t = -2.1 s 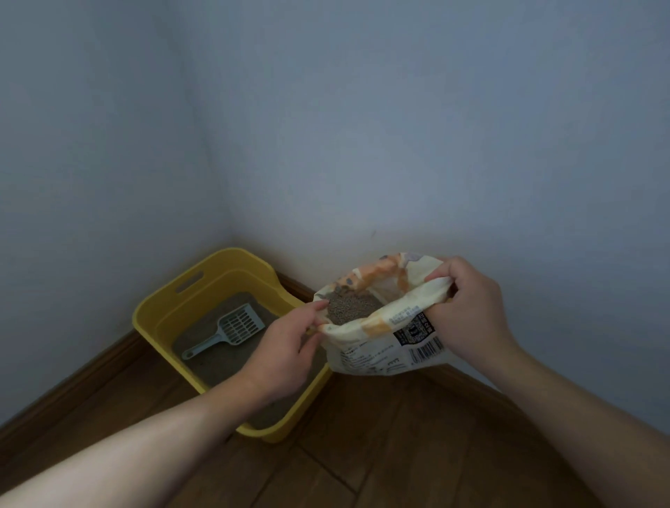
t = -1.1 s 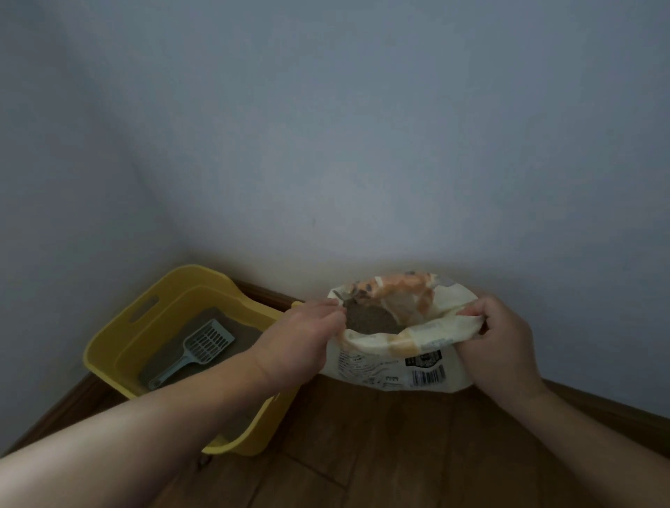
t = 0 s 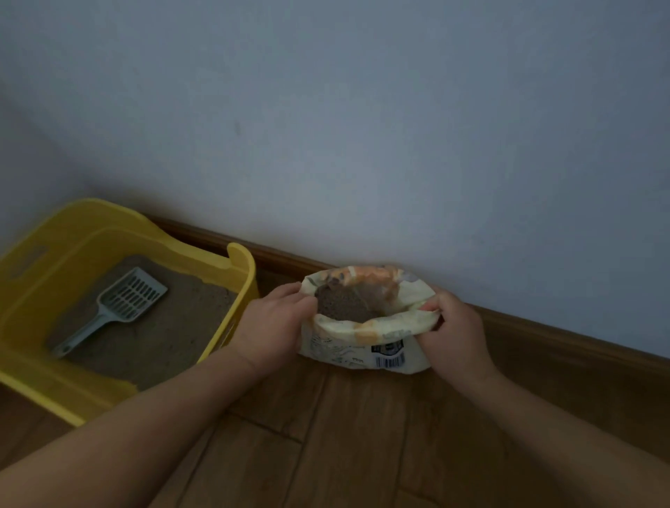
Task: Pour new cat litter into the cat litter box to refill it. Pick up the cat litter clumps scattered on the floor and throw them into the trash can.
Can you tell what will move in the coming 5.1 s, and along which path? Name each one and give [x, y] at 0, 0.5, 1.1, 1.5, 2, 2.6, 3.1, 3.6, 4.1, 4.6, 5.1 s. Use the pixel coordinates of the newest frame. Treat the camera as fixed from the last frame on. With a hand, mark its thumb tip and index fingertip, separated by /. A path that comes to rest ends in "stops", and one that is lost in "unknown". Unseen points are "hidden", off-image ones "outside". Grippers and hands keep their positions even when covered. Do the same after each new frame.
open cat litter bag: [365, 318] [368, 326] [362, 324] [353, 325] [354, 326] [354, 327] [326, 329] stops
left hand: [297, 329]/[306, 320] [312, 333]/[319, 330] [313, 343]/[319, 304] [292, 351]/[311, 314] [294, 361]/[317, 323] [286, 370]/[311, 315] [222, 275]/[224, 238] unknown
right hand: [416, 324]/[421, 318] [413, 341]/[420, 334] [415, 345]/[404, 307] [402, 358]/[396, 314] [397, 369]/[393, 323] [401, 375]/[398, 320] [327, 298]/[325, 241] unknown

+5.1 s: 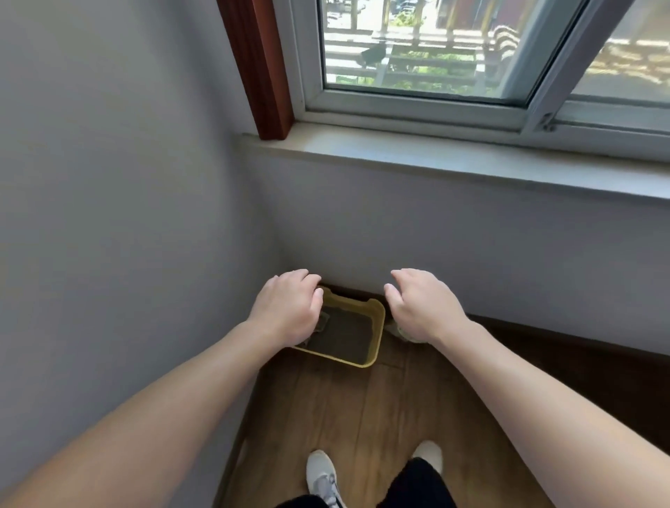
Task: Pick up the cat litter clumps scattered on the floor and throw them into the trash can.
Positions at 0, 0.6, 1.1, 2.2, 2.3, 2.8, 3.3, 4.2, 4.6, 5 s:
small gray litter clumps: hidden hidden hidden [337, 373] [337, 373] [337, 374] [334, 374] [317, 367] stops
left hand: [318, 285]/[318, 276] [306, 305]/[303, 299] [301, 344]/[300, 339] [318, 377]/[320, 367] [317, 377]/[319, 368] [320, 376]/[323, 367] [321, 376]/[322, 369] [313, 369]/[311, 364] [314, 371]/[312, 362] [313, 370]/[315, 356]
right hand: [390, 283]/[396, 288] [370, 321]/[380, 322] [343, 356]/[351, 353] [336, 380]/[339, 366] [338, 379]/[339, 365] [339, 378]/[339, 369] [334, 375]/[333, 371] [318, 370]/[320, 360] [322, 373]/[321, 363] [321, 376]/[323, 363]

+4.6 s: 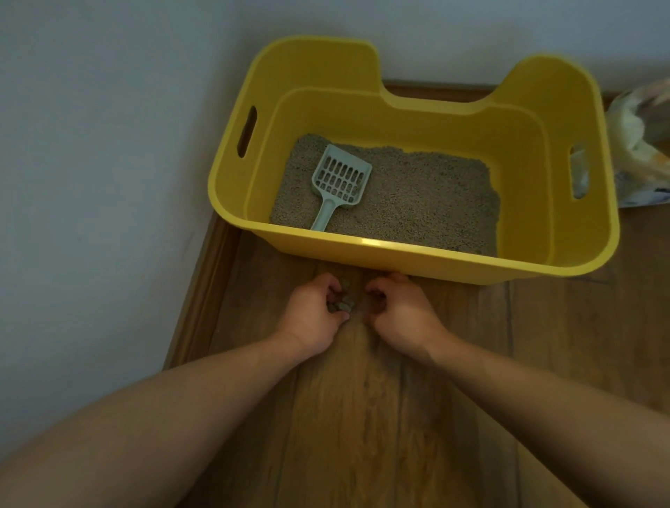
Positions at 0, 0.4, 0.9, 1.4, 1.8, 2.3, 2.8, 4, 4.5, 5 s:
small gray litter clumps: [339, 304] [340, 302] [343, 310] [326, 312] [324, 307] [360, 300] hidden hidden hidden hidden
small gray litter clumps: [347, 293] [347, 293] [347, 293] [352, 306] [354, 302] [458, 328] hidden hidden hidden hidden
left hand: [348, 311]/[341, 288] [346, 308]/[345, 270] [349, 314]/[351, 280] [335, 318]/[341, 295] [332, 314]/[339, 294] [372, 307]/[381, 285] unknown
right hand: [372, 315]/[364, 289] [373, 323]/[373, 289] [386, 340]/[389, 309] [350, 322]/[347, 286] [349, 310]/[344, 291] [413, 336]/[404, 296] unknown

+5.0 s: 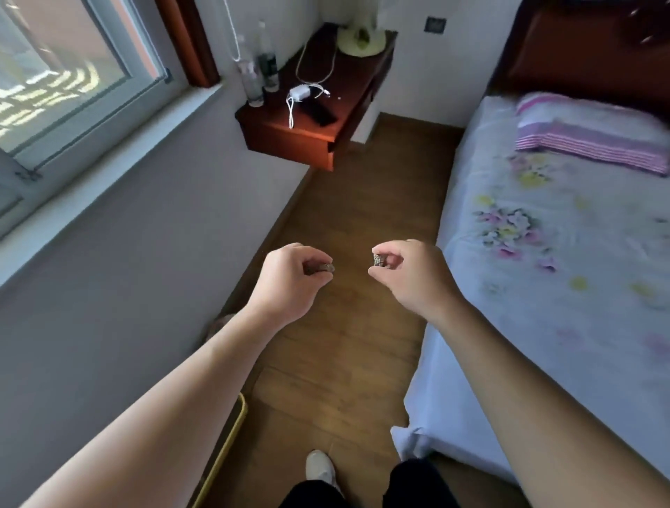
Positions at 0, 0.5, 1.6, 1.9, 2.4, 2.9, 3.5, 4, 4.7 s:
small gray litter clumps: [322, 268] [562, 283] outside outside hidden hidden hidden hidden hidden
small gray litter clumps: [381, 260] [643, 307] outside hidden hidden hidden hidden hidden hidden
left hand: [329, 268]/[332, 259] [567, 291]/[573, 281] outside outside unknown
right hand: [371, 267]/[371, 252] [631, 313]/[629, 293] outside unknown

